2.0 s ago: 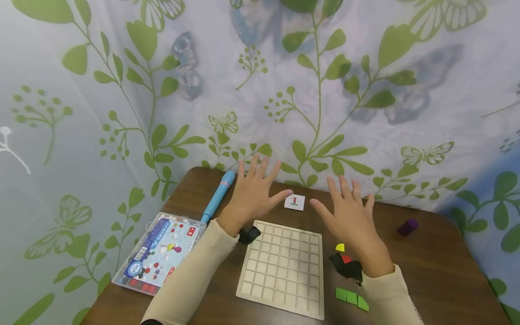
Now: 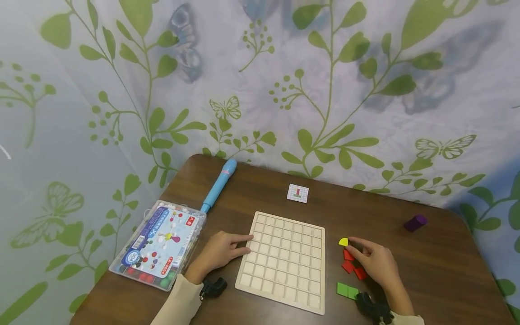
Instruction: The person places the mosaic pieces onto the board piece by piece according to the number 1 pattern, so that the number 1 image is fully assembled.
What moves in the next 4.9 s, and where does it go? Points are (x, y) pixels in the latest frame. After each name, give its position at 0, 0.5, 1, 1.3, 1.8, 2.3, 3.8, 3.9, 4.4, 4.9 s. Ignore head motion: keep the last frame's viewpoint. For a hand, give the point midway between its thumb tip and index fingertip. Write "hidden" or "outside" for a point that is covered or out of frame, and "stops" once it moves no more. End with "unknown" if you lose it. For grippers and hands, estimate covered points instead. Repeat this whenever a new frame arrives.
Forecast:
yellow quarter-circle mosaic piece: (344, 242) (343, 242) (343, 241) (343, 240) (342, 240) (343, 240) (343, 235) (339, 234) (329, 231) (307, 223)
right hand: (351, 243) (351, 241) (351, 242) (350, 240) (349, 242) (350, 242) (350, 237) (347, 236) (335, 234) (313, 226)

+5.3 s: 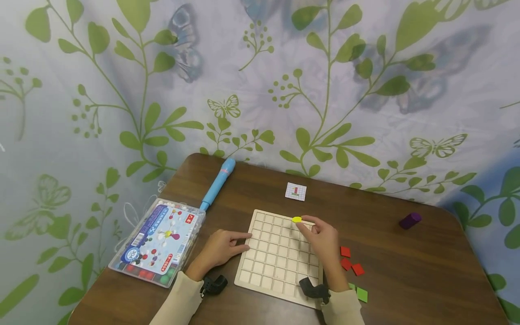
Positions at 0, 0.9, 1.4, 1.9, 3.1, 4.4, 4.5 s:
yellow quarter-circle mosaic piece: (297, 219) (278, 221) (277, 224) (277, 226) stops
right hand: (302, 222) (283, 223) (282, 226) (282, 228) stops

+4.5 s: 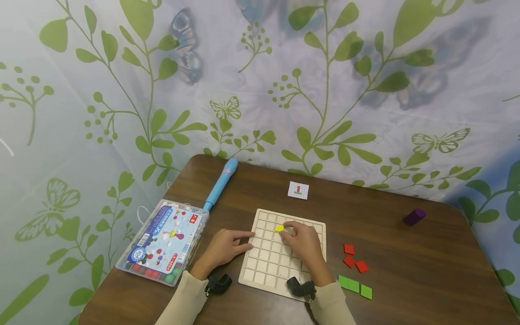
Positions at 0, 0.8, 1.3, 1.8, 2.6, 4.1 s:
right hand: (285, 230) (316, 223) (352, 236) (360, 252) stops

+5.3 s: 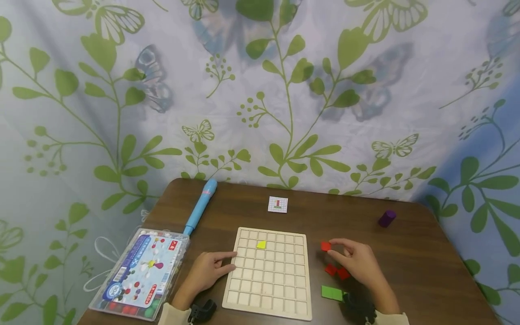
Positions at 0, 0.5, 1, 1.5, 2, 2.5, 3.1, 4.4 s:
red square mosaic piece: (326, 246) (316, 242) (295, 239) (277, 235) (272, 239) (271, 243) stops
right hand: (332, 249) (323, 245) (301, 242) (283, 238) (277, 242) (277, 246) stops

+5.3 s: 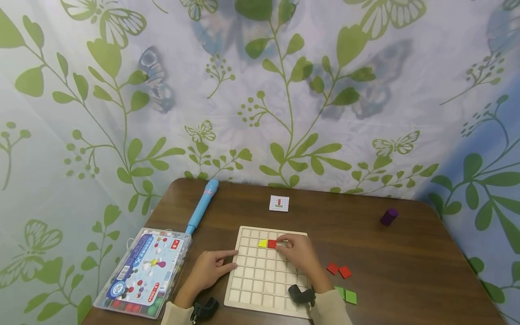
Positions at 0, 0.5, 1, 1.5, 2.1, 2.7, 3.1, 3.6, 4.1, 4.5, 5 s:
red square mosaic piece: (344, 272) (344, 272) (344, 272) (344, 272) (343, 270) (344, 271) (344, 271) (345, 271) (345, 268) (343, 261) (323, 251)
right hand: (280, 246) (304, 240) (340, 253) (350, 268) (348, 272) (347, 271) (346, 272) (347, 271) (348, 270) (345, 262) (324, 253)

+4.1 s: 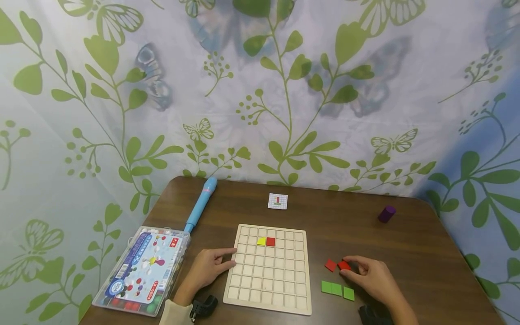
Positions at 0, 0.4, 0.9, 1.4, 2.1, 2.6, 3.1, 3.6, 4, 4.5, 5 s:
red square mosaic piece: (344, 265) (341, 258) (322, 249) (299, 236) (278, 241) (274, 246) (270, 248) stops
right hand: (346, 267) (343, 260) (323, 250) (302, 238) (281, 242) (276, 246) (271, 250) stops

